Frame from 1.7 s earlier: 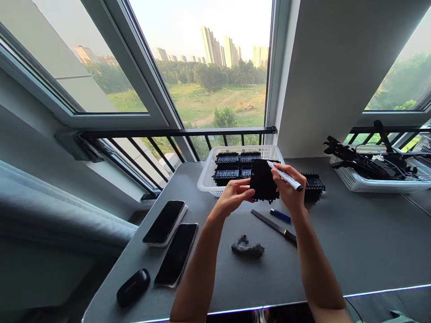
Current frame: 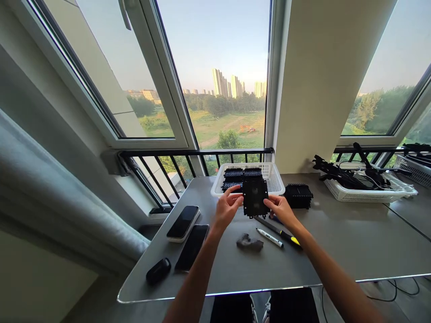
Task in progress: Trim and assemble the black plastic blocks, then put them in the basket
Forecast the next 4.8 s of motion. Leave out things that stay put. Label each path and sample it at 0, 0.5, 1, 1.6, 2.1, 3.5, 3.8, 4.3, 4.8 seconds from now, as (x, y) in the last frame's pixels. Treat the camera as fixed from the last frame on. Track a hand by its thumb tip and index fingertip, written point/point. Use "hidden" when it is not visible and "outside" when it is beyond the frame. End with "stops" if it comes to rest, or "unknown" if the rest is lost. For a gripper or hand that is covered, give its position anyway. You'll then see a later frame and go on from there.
black plastic block: (255, 197) (254, 204) (257, 212) (244, 191) (232, 181) (232, 184) (232, 184) hidden hidden
black plastic block: (298, 190) (298, 190) (298, 190) (298, 190) (298, 190) (290, 189) (296, 191) (276, 187) (254, 188)
left hand: (248, 200)/(244, 191) (242, 189)/(242, 192) (235, 216)/(243, 223) (234, 192)/(232, 190) (224, 176)/(224, 174) (217, 204)/(218, 201) (233, 215)/(236, 216) (248, 202)/(250, 195) (244, 192)/(242, 188)
right hand: (263, 200)/(261, 204) (261, 207)/(264, 215) (264, 215)/(263, 215) (255, 188)/(256, 195) (240, 178)/(241, 180) (297, 192)/(289, 188) (306, 197)/(299, 195) (281, 202)/(274, 198) (278, 206)/(276, 196)

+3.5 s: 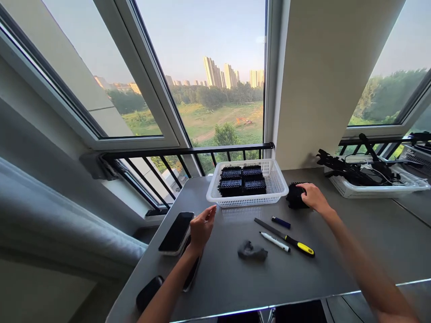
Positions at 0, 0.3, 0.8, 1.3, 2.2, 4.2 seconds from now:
black plastic block: (296, 190) (301, 191) (280, 191) (257, 193) (259, 175) (257, 178)
dark blue lighter: (281, 223) (281, 223) (281, 223) (281, 223) (288, 178) (274, 178)
left hand: (215, 211)/(216, 207) (234, 225)/(238, 225) (251, 214)/(253, 202) (245, 200)/(243, 193) (246, 181)/(244, 176) (248, 183)/(245, 177)
right hand: (304, 193)/(295, 188) (314, 198)/(305, 196) (289, 208)/(280, 204) (283, 211)/(282, 200) (280, 177)/(280, 176) (261, 180)/(260, 183)

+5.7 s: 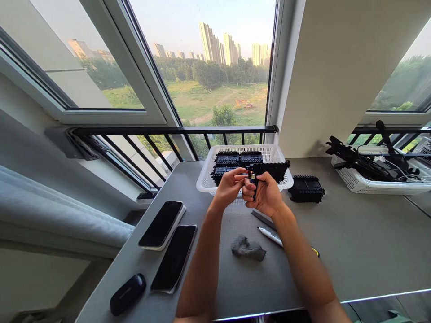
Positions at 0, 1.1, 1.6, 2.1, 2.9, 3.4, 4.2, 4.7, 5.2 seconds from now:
black plastic block: (269, 171) (257, 169) (265, 169) (251, 158) (257, 170) (255, 170) (261, 172) (258, 171) (257, 169)
dark blue lighter: (254, 186) (275, 178) (255, 185) (271, 172) (282, 169) (275, 175) (262, 185) (267, 182) (262, 182)
left hand: (252, 180)/(250, 175) (243, 176)/(239, 171) (250, 178)/(248, 174) (241, 170)/(236, 164) (250, 174)/(248, 168) (250, 180)/(246, 171) (253, 185)/(250, 178) (250, 183)/(248, 177) (251, 182)/(247, 175)
right hand: (256, 178)/(256, 187) (279, 169)/(278, 176) (256, 176)/(257, 186) (258, 171)/(266, 176) (268, 168)/(276, 172) unknown

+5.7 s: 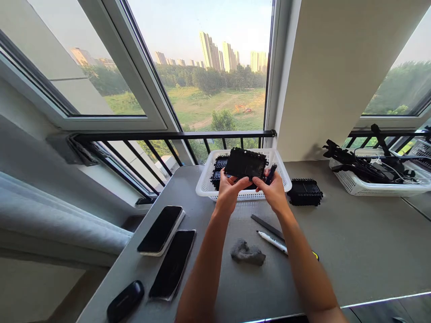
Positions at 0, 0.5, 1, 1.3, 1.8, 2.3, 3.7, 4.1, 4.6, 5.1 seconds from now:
black plastic block: (246, 165) (254, 168) (251, 169) (256, 171) (261, 174) (257, 173) (247, 166) (246, 168) (252, 174) (250, 174)
dark blue lighter: (271, 174) (283, 172) (272, 183) (251, 193) (253, 193) (262, 188) (273, 177) (271, 175) (277, 174) (261, 186)
left hand: (248, 176)/(235, 166) (239, 174)/(238, 176) (240, 177)/(236, 173) (244, 180)/(239, 176) (247, 181)/(245, 179) (244, 180)/(242, 178) (236, 176)/(230, 171) (244, 182)/(229, 169) (244, 176)/(240, 170) (246, 179)/(242, 172)
right hand: (253, 178)/(265, 177) (268, 175)/(277, 174) (267, 172)/(269, 183) (249, 180)/(249, 194) (252, 182)/(253, 192) (262, 177)/(264, 186) (260, 171)/(267, 182) (255, 174)/(265, 175) (264, 175)/(269, 175) (259, 174)/(259, 185)

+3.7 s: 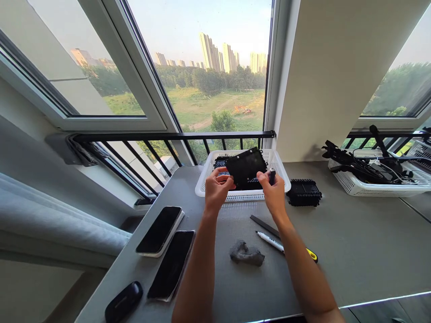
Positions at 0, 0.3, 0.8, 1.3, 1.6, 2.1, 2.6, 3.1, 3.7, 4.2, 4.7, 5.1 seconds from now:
black plastic block: (246, 167) (245, 169) (251, 174) (249, 175) (254, 172) (258, 176) (255, 177) (249, 173) (247, 175) (255, 170) (249, 165) (253, 165)
dark blue lighter: (272, 178) (271, 175) (276, 175) (260, 186) (255, 188) (260, 188) (263, 186) (266, 186) (269, 174) (286, 173) (268, 186) (250, 192)
left hand: (236, 177)/(229, 172) (244, 183)/(228, 170) (243, 177)/(239, 171) (245, 179)/(241, 173) (248, 182)/(245, 175) (250, 185)/(249, 177) (248, 185)/(246, 176) (243, 178)/(239, 172) (241, 175)/(237, 169) (242, 176)/(240, 168) (240, 176)/(233, 166) (243, 177)/(236, 167)
right hand: (259, 172)/(266, 183) (254, 175)/(264, 176) (263, 176)/(268, 175) (258, 175)/(258, 185) (254, 177)/(253, 188) (258, 179)/(258, 188) (264, 176)/(262, 184) (262, 172)/(264, 184) (260, 173)/(262, 177) (270, 172)/(280, 176) (266, 173)/(266, 184) (248, 181)/(248, 194)

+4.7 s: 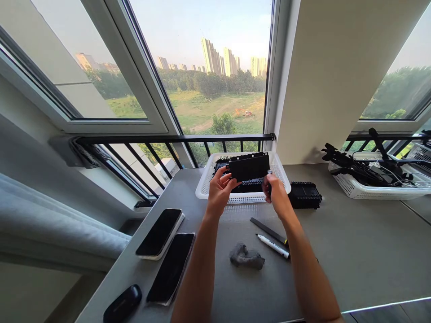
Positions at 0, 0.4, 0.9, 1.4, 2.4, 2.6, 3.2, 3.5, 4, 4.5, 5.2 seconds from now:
black plastic block: (249, 168) (253, 168) (259, 170) (251, 168) (251, 169) (252, 169) (253, 174) (251, 182) (259, 199) (253, 212) (255, 215)
dark blue lighter: (268, 188) (250, 194) (253, 195) (261, 190) (265, 190) (265, 190) (277, 179) (278, 182) (286, 190) (283, 210) (279, 227)
left hand: (240, 178)/(233, 168) (243, 179)/(236, 169) (246, 182)/(240, 171) (240, 179)/(233, 169) (239, 180)/(232, 169) (239, 180)/(233, 170) (240, 182)/(233, 171) (242, 181)/(237, 176) (248, 206)/(244, 209) (242, 222)/(237, 210) (239, 227)/(232, 216)
right hand: (266, 176)/(266, 186) (248, 184)/(248, 196) (251, 184)/(251, 194) (260, 177)/(260, 189) (264, 179)/(265, 189) (264, 179)/(265, 188) (262, 175)/(268, 178) (263, 177)/(269, 184) (278, 192)/(270, 184) unknown

